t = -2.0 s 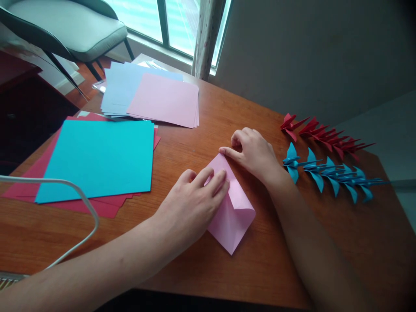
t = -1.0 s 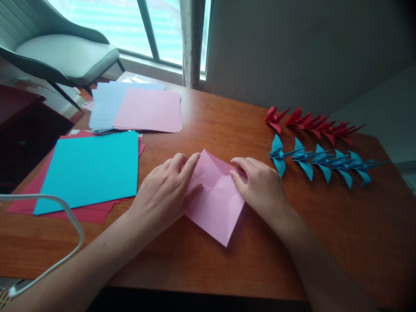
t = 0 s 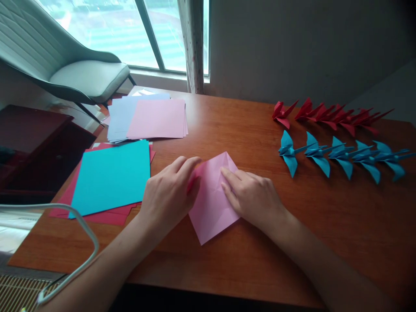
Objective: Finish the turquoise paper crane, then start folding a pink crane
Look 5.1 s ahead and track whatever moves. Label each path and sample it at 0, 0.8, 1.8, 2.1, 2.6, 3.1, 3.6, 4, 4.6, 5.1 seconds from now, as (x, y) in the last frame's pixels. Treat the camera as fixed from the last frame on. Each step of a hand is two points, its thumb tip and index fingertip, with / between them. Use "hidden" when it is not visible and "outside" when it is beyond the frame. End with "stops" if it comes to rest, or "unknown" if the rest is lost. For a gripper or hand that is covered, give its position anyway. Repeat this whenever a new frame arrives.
creased pink origami sheet: (214, 197) (217, 193) (221, 196) stops
left hand: (197, 175)/(200, 163) (198, 184)/(212, 165) (205, 196)/(223, 179) (207, 201)/(224, 181) (206, 202)/(224, 180) (208, 203)/(225, 182) (209, 196)/(222, 175) (211, 195)/(223, 180) stops
right hand: (225, 184)/(222, 171) (229, 180)/(227, 163) (231, 178)/(224, 159) stops

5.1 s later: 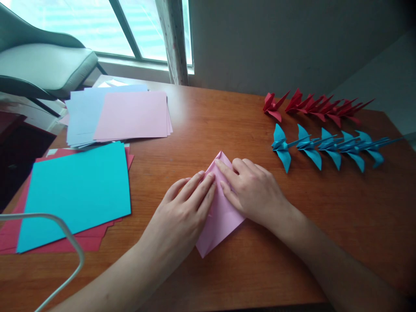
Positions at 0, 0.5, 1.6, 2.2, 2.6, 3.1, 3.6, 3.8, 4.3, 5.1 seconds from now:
left hand: (206, 203)/(216, 184) (208, 202)/(217, 183) (206, 203)/(217, 184) (207, 204)/(217, 183) (206, 203)/(216, 185) (204, 203)/(217, 185) (204, 203)/(217, 185) (204, 203)/(217, 185) (205, 203)/(217, 184) (192, 190)/(202, 179)
right hand: (222, 181)/(216, 161) (222, 172)/(219, 153) (223, 170)/(218, 153) (206, 167)/(213, 143) (205, 170)/(207, 139) (214, 158)/(213, 143) (221, 149)/(216, 137) (227, 144)/(216, 135) (208, 168)/(209, 142) (224, 143)/(219, 153)

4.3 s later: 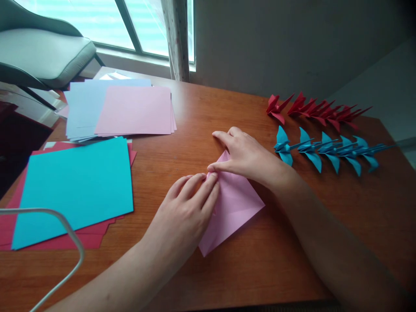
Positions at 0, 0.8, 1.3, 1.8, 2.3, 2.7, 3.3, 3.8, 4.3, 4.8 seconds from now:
creased pink origami sheet: (226, 201) (219, 201) (222, 218) (224, 230) (229, 205) stops
left hand: (209, 201)/(220, 183) (197, 188)/(207, 178) (204, 178)/(205, 182) (199, 173)/(200, 186) (207, 197)/(222, 183) (212, 212)/(224, 190) (217, 212)/(222, 188) stops
right hand: (212, 167)/(213, 141) (230, 142)/(223, 152) (240, 164)/(233, 153) (234, 168)/(232, 160) (235, 161)/(235, 153) (228, 170)/(230, 154) (229, 168)/(229, 154) (229, 165)/(230, 154) (229, 154)/(232, 149) (217, 170)/(225, 149)

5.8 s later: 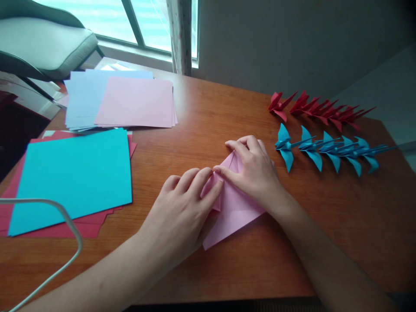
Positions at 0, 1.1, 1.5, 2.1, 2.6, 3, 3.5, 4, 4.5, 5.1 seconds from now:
creased pink origami sheet: (230, 199) (229, 199) (229, 200) (230, 198) (213, 187) (227, 134) (222, 121) (218, 120) (218, 114) (215, 120)
left hand: (214, 205)/(222, 180) (212, 205)/(221, 179) (213, 204)/(222, 179) (210, 202)/(222, 182) (193, 161)/(198, 158) (205, 111)/(205, 120) (183, 97)/(193, 102) (173, 96)/(174, 91) (171, 95)/(172, 92) (170, 98)/(173, 94)
right hand: (217, 167)/(226, 145) (216, 167)/(225, 144) (217, 166)/(224, 145) (245, 144)/(242, 139) (254, 135)/(245, 135) (279, 129)/(256, 129) (254, 123)/(254, 119) (254, 119)/(258, 113) (254, 126)/(249, 103) (230, 155)/(239, 105)

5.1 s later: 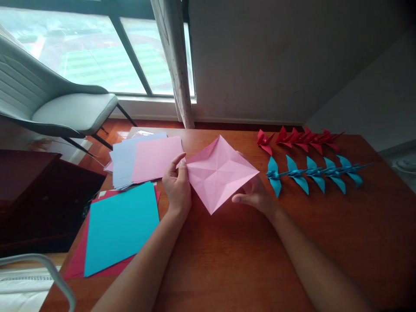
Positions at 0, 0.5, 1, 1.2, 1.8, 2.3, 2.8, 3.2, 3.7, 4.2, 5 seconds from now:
creased pink origami sheet: (218, 172) (219, 174) (219, 174) (218, 175) (220, 174) (224, 170) (227, 167) (228, 165) (222, 163) (224, 166) (225, 168)
left hand: (186, 161)/(186, 154) (188, 161)/(189, 155) (190, 162)/(192, 156) (190, 162)/(192, 156) (193, 162)/(194, 155) (193, 161)/(198, 155) (197, 163)/(195, 154) (206, 167)/(205, 162) (205, 166)/(203, 161) (208, 166)/(206, 162) (213, 170)/(210, 166)
right hand: (231, 200)/(233, 159) (226, 202)/(229, 162) (226, 195)/(233, 160) (225, 193)/(230, 163) (228, 186)/(232, 161) (235, 176)/(236, 163) (253, 165)/(249, 155) (250, 166)/(255, 150) (247, 168)/(243, 160) (243, 166)/(242, 161) (238, 175)/(241, 159)

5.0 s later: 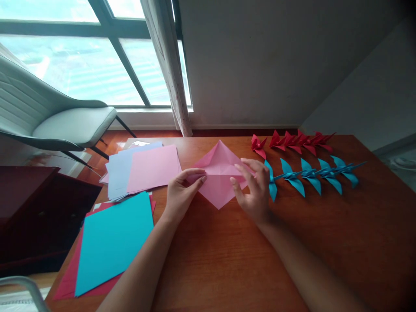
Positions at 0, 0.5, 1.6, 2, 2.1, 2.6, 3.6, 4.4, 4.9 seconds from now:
creased pink origami sheet: (219, 174) (218, 183) (218, 191) (217, 192) (217, 193) (223, 194) (221, 191) (210, 182) (205, 181)
left hand: (207, 178)/(205, 173) (212, 182)/(204, 163) (207, 177)/(204, 177) (200, 173)/(199, 174) (197, 171)/(197, 172) (209, 186)/(208, 186) (205, 183)/(206, 177) (196, 178)/(197, 178) (191, 175)/(191, 176)
right hand: (232, 181)/(233, 165) (225, 185)/(219, 182) (222, 187)/(219, 184) (222, 189)/(217, 187) (223, 188)/(218, 188) (224, 188)/(218, 188) (224, 187)/(220, 187) (230, 180)/(225, 180) (234, 175)/(231, 173)

